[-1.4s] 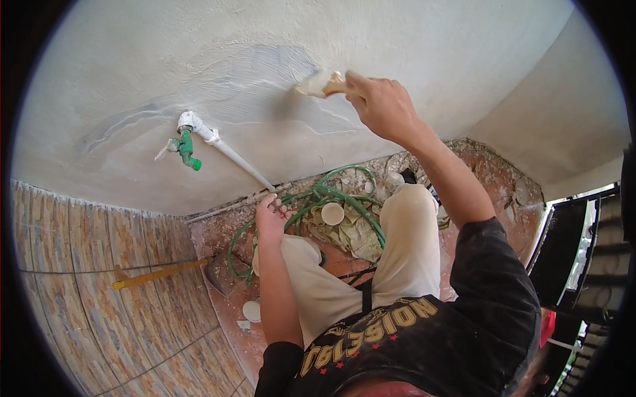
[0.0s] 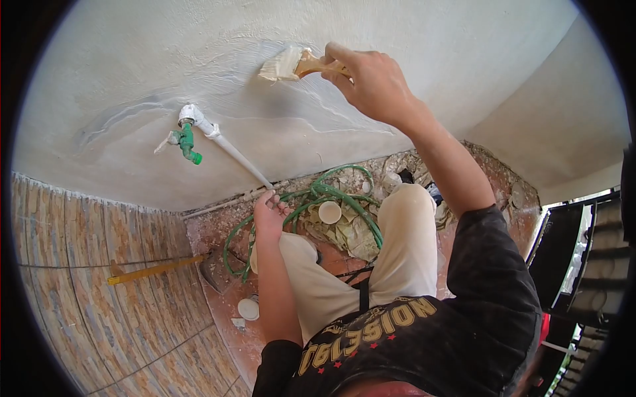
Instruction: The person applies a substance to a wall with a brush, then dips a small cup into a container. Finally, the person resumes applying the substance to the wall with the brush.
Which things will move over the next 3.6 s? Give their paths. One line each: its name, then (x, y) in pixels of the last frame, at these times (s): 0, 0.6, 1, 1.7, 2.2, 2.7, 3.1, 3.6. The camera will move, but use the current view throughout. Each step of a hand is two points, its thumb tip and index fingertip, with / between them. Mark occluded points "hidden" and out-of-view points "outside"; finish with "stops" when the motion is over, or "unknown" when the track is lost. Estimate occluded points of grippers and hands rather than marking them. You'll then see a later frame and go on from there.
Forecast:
wooden-handled paintbrush: (298, 65) (385, 130) (360, 102) (315, 80) (276, 74) (304, 152) (337, 199) (346, 199)
right hand: (331, 74)/(334, 67) (400, 142)/(403, 136) (377, 112)/(384, 105) (347, 100)/(354, 94) (308, 90)/(315, 80) (326, 170)/(335, 166) (340, 199)/(341, 203) (350, 202)/(353, 208)

